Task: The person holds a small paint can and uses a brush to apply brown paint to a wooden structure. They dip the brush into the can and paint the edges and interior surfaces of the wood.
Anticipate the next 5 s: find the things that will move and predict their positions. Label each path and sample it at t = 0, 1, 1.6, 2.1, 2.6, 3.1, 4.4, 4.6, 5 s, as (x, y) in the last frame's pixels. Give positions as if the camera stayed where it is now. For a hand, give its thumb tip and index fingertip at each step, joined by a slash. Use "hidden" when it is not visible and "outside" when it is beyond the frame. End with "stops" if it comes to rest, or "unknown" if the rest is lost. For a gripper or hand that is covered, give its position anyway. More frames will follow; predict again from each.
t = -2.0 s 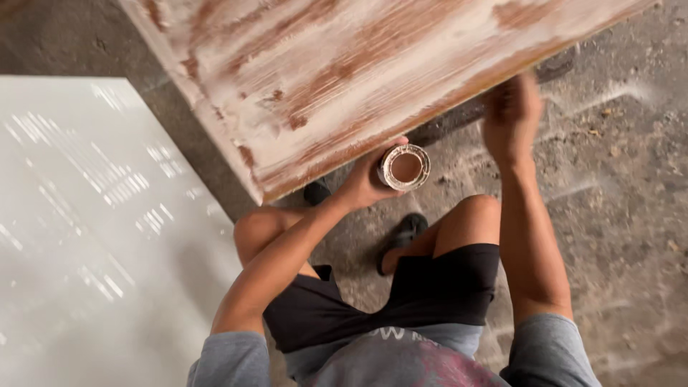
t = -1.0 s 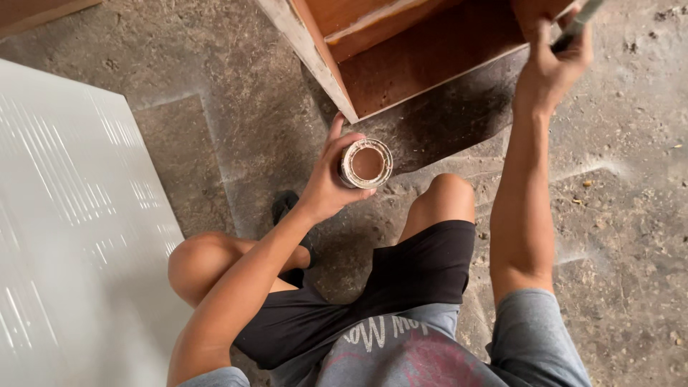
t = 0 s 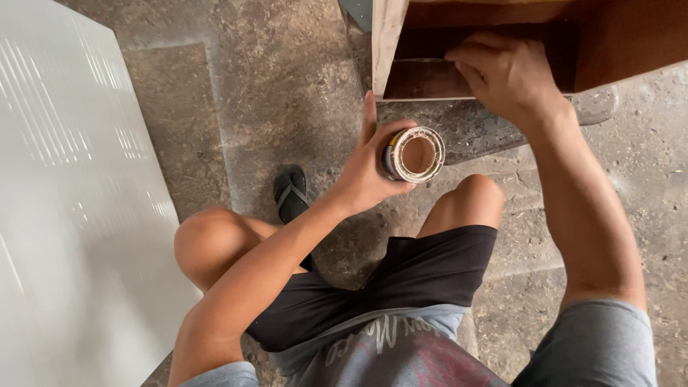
knife with black handle: (443, 60) (431, 53) hidden hidden hidden hidden hidden hidden hidden
right hand: (458, 64)/(456, 58) (461, 49)/(446, 48) (459, 58)/(454, 53) (464, 55)/(448, 55) (469, 50)/(453, 49) (462, 49)/(447, 48) (469, 44)/(453, 36) unknown

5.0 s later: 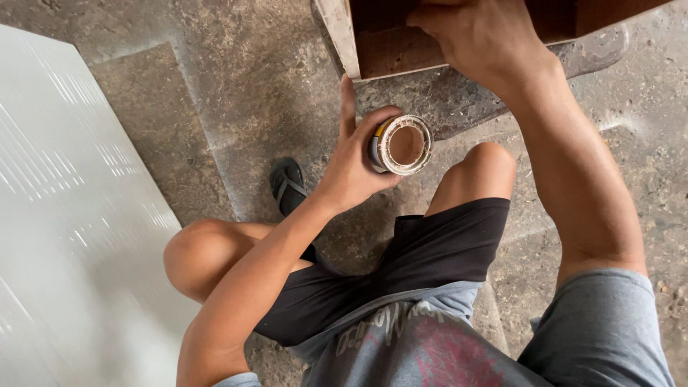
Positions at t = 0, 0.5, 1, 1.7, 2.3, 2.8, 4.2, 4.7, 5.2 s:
small open can of brown paint: (401, 144) (398, 142) (399, 140) (399, 132) (391, 129) (393, 123) (386, 127) stops
knife with black handle: hidden hidden (412, 31) (435, 125) (455, 120) (455, 119) (416, 37) (410, 25) (403, 44)
left hand: (406, 175)/(399, 112) (405, 172)/(396, 108) (406, 169)/(394, 107) (405, 156)/(390, 102) (405, 162)/(376, 103) (410, 155)/(374, 96) (406, 157)/(369, 105) stops
right hand: (440, 22)/(421, 22) (431, 29)/(418, 23) (449, 35)/(428, 27) (469, 141)/(452, 120) (474, 133)/(472, 106) (473, 131)/(468, 106) (429, 41)/(424, 24) (438, 42)/(421, 36) (433, 55)/(409, 47)

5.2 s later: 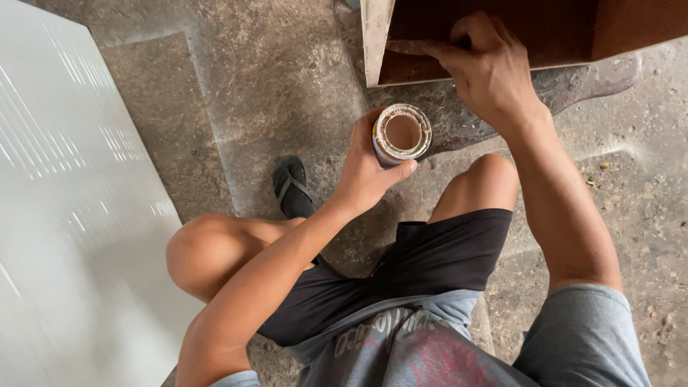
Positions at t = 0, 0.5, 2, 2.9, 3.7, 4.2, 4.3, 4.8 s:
small open can of brown paint: (401, 133) (400, 133) (401, 136) (401, 141) (323, 121) (323, 112) stops
knife with black handle: (428, 47) (428, 47) (422, 49) (420, 61) (410, 80) (394, 77) (393, 80) (391, 94)
left hand: (415, 164)/(385, 110) (413, 166)/(384, 110) (413, 168)/(385, 109) (412, 173)/(386, 114) (355, 145)/(313, 108) (355, 135)/(313, 97) stops
right hand: (457, 62)/(433, 51) (460, 59)/(434, 53) (464, 70)/(433, 58) (453, 77)/(427, 64) (418, 121)/(406, 90) (407, 111)/(393, 78) (410, 113)/(396, 81) (408, 130)/(392, 102)

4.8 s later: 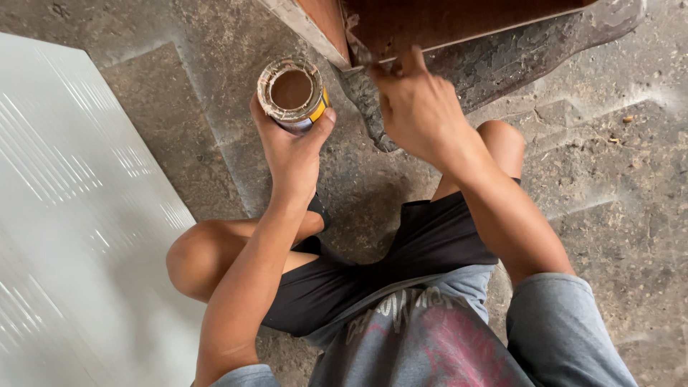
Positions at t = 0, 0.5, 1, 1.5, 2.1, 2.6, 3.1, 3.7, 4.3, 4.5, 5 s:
knife with black handle: (369, 60) (383, 80) (376, 100) (363, 50) (367, 113) (364, 77) (366, 100) (365, 87) (377, 78) (376, 66) (375, 61)
left hand: (331, 112)/(283, 80) (325, 109)/(274, 78) (323, 104)/(272, 74) (324, 104)/(274, 74) (322, 105)/(271, 77) (324, 113)/(277, 87) (323, 112)/(275, 85) (325, 113)/(275, 84) (329, 117)/(277, 85) (326, 118)/(272, 85) (325, 122)/(272, 89)
right hand: (393, 97)/(372, 69) (406, 105)/(395, 78) (392, 122)/(381, 95) (377, 80)/(370, 68) (377, 151)/(369, 118) (372, 105)/(364, 76) (378, 129)/(367, 93) (377, 116)/(363, 86) (392, 101)/(376, 75) (396, 92)/(379, 68) (401, 82)/(386, 69)

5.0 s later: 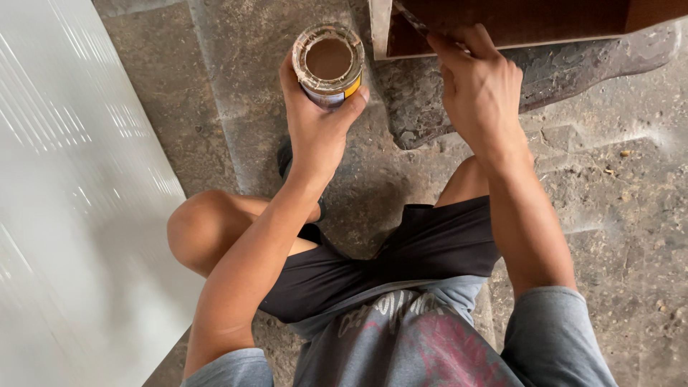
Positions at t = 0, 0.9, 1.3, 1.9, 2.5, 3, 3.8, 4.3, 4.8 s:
small open can of brown paint: (328, 65) (324, 59) (323, 55) (335, 68) (406, 111) (407, 73) (401, 78) (390, 71) (390, 66)
knife with black handle: (425, 30) (440, 3) (453, 45) (507, 130) (502, 131) (459, 70) (425, 65) (461, 78) (457, 74)
left hand: (364, 87)/(310, 42) (362, 86)/(307, 42) (363, 82)/(305, 40) (376, 92)/(321, 53) (420, 137)/(397, 72) (409, 102)/(397, 36) (400, 107)/(392, 39) (406, 102)/(375, 31) (407, 99)/(373, 28)
right hand: (448, 58)/(435, 40) (466, 10)/(451, 6) (478, 55)/(464, 45) (514, 149)/(515, 137) (504, 146)/(516, 119) (479, 98)/(476, 61) (441, 92)/(436, 60) (478, 95)/(476, 69) (462, 100)/(459, 61)

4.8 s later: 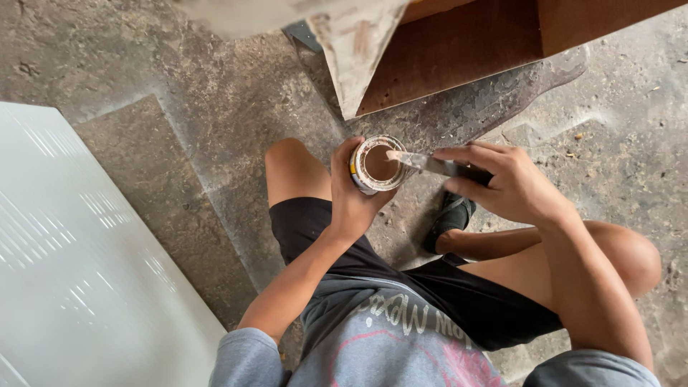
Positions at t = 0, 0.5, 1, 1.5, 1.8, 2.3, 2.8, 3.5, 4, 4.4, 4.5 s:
small open can of brown paint: (377, 164) (380, 163) (378, 163) (380, 168) (378, 166) (375, 163) (382, 169) (378, 157) (373, 149) (396, 171) (405, 166)
knife with black handle: (439, 166) (432, 170) (444, 139) (423, 117) (425, 111) (418, 104) (428, 108) (441, 100) (467, 113) (474, 129) (470, 118)
left hand: (397, 185)/(358, 141) (399, 183)/(361, 137) (398, 182)/(356, 140) (399, 185)/(358, 142) (397, 184)/(358, 142) (395, 181)/(351, 140) (396, 182)/(359, 146) (391, 168)/(359, 131) (385, 167)/(356, 125) (410, 182)/(377, 146) (416, 183)/(384, 147)
right hand: (449, 184)/(438, 156) (443, 185)/(434, 163) (448, 152)/(444, 136) (436, 131)/(426, 118) (447, 132)/(428, 116) (447, 123)/(424, 110) (451, 123)/(437, 107) (470, 122)/(455, 94) (486, 131)/(477, 103) (496, 145)/(481, 124) (495, 136)/(478, 118)

